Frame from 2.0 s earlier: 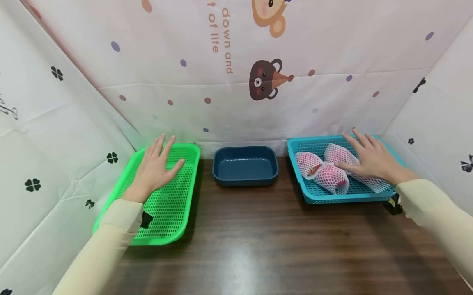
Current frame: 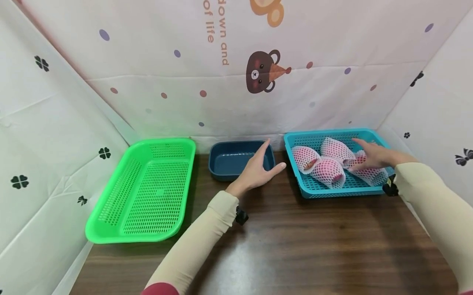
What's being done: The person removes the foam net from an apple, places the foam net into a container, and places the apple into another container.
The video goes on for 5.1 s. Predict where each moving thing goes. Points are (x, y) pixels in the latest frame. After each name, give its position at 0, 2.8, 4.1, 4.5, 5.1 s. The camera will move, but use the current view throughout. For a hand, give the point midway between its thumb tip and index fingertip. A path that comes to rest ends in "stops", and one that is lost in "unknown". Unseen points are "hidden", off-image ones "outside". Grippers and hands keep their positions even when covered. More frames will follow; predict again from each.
red apple: (366, 168) hidden hidden (369, 158) (373, 154)
white foam net: (369, 170) hidden hidden (372, 161) (376, 157)

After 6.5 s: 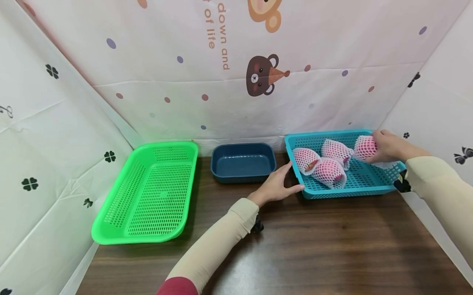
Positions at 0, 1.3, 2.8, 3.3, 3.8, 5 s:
red apple: (367, 148) (367, 141) (352, 134) (348, 135) (345, 136) (315, 138)
white foam net: (369, 149) (366, 141) (349, 134) (345, 135) (341, 136) (311, 138)
right hand: (373, 148) (372, 142) (356, 135) (352, 136) (349, 138) (316, 139)

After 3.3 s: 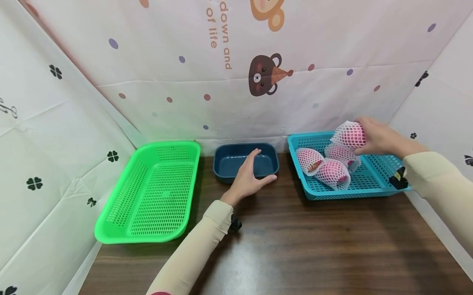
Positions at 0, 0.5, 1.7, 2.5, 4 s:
red apple: (353, 135) (349, 136) (318, 138) (290, 150) (254, 181)
white foam net: (350, 135) (346, 136) (315, 138) (287, 150) (252, 181)
left hand: (270, 162) (260, 161) (240, 169) (231, 176) (229, 187)
right hand: (357, 137) (353, 138) (320, 139) (292, 148) (256, 182)

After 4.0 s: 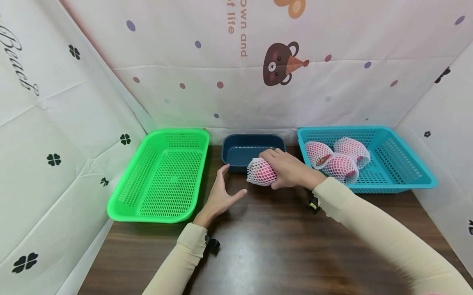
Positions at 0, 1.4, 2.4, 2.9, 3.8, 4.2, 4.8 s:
red apple: (264, 171) (255, 187) (252, 184) (254, 180) stops
white foam net: (262, 171) (254, 187) (252, 184) (254, 181) (255, 181) stops
left hand: (238, 177) (237, 179) (238, 182) (234, 178) (240, 182) (246, 181) (249, 181)
right hand: (265, 172) (257, 188) (258, 187) (260, 182) (267, 181) (270, 181) (274, 182)

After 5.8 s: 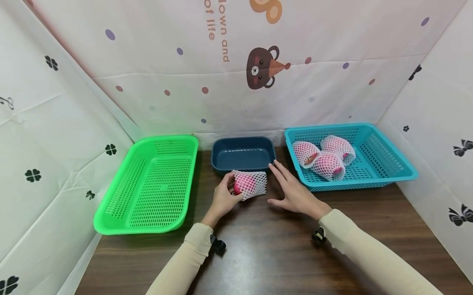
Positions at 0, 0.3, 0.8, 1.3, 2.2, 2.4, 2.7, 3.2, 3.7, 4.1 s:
red apple: (245, 184) (243, 187) (242, 187) (242, 188) (238, 190) (233, 191) (227, 192) (224, 196) stops
white foam net: (251, 184) (253, 187) (253, 187) (252, 188) (247, 189) (247, 189) (248, 188) (246, 181) (238, 156) (231, 147)
left hand: (240, 185) (243, 188) (244, 190) (244, 191) (240, 192) (237, 191) (232, 192) (226, 196) stops
right hand: (271, 184) (271, 184) (269, 186) (266, 187) (261, 188) (262, 186) (264, 183) (259, 173) (245, 151) (242, 147)

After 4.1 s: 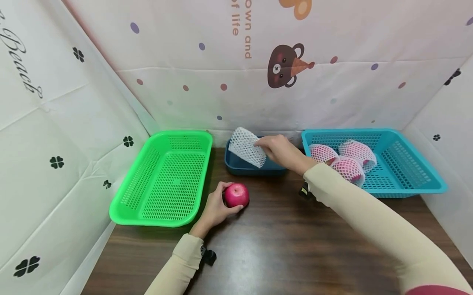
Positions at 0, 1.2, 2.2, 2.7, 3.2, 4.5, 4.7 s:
right hand: (258, 147) (246, 156) (250, 161) (251, 159) (253, 161) (247, 183) (246, 183)

